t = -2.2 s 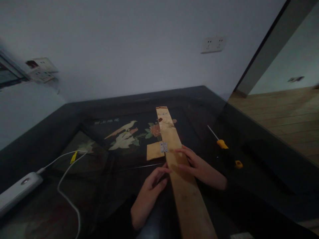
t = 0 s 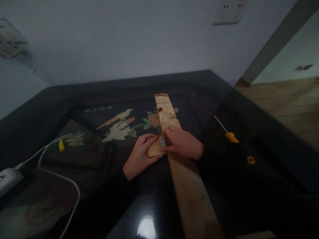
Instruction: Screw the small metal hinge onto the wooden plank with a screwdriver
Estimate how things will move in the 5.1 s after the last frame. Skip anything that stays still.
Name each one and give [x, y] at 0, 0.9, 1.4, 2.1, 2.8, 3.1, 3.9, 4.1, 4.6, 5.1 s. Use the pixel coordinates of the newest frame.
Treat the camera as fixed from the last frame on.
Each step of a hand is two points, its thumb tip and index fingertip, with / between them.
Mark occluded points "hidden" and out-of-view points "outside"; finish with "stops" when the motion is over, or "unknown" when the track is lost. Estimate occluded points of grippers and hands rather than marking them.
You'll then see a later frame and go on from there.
right hand: [163, 150]/[163, 138] [162, 149]/[163, 138] [162, 147]/[163, 138] [159, 138]/[159, 135] [160, 137]/[161, 134] [159, 140]/[161, 134] [159, 139]/[162, 139] stops

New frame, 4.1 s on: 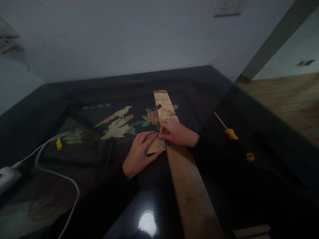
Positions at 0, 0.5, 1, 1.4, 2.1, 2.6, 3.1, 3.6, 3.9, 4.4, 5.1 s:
right hand: [159, 136]/[162, 135] [158, 135]/[161, 135] [158, 135]/[162, 135] [158, 135]/[161, 135] [158, 135]/[162, 135] [158, 135]/[161, 135] [157, 135]/[161, 134] [159, 146]/[162, 135] [162, 150]/[162, 136] [161, 147]/[161, 136] [161, 147]/[160, 136]

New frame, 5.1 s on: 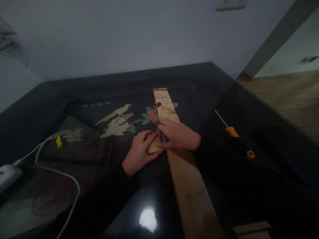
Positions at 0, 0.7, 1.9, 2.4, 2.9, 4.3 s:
small wooden block: [155, 144] [155, 144] [147, 139] [99, 141] [94, 138] [89, 142]
left hand: [161, 150]/[161, 133] [161, 149]/[160, 134] [150, 143]/[147, 128] [103, 142]/[96, 133] [99, 138]/[93, 130] [166, 136]/[159, 143]

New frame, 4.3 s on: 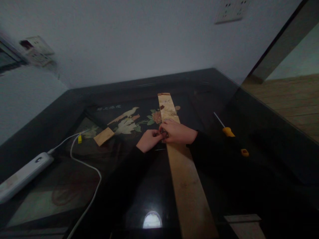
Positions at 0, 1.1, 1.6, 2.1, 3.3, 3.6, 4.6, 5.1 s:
right hand: [163, 141]/[161, 132] [172, 126]/[177, 125] [171, 126]/[176, 125] [172, 126]/[177, 127] [159, 121]/[159, 112] [159, 120]/[159, 113] stops

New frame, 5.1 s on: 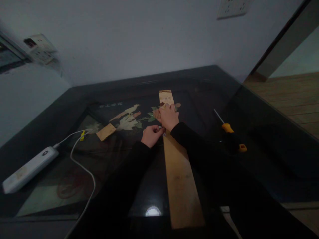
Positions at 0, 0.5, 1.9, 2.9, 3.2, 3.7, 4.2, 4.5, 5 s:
yellow and black screwdriver: [229, 131] [229, 131] [229, 131] [229, 131] [229, 131] [229, 131] [230, 131] [230, 131] [203, 84]
right hand: [159, 116]/[160, 112] [159, 122]/[160, 114] [160, 136]/[160, 126] [161, 136]/[160, 129] [161, 137]/[160, 129] [190, 132]/[187, 121] [225, 139]/[231, 127] [227, 137]/[231, 125] [210, 83]/[220, 70]

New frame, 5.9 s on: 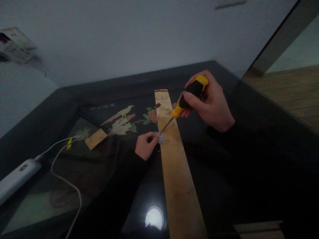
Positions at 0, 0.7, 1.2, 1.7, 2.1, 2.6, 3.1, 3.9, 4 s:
yellow and black screwdriver: [181, 106] [163, 103] [164, 106] [164, 108] [160, 108] [158, 111] stops
right hand: [181, 94]/[186, 86] [159, 100]/[163, 87] [161, 103]/[156, 92] [150, 97]/[153, 96] [146, 93]/[151, 84] [142, 97]/[146, 82] [144, 98]/[144, 84] [160, 102]/[141, 89] [157, 102]/[140, 88]

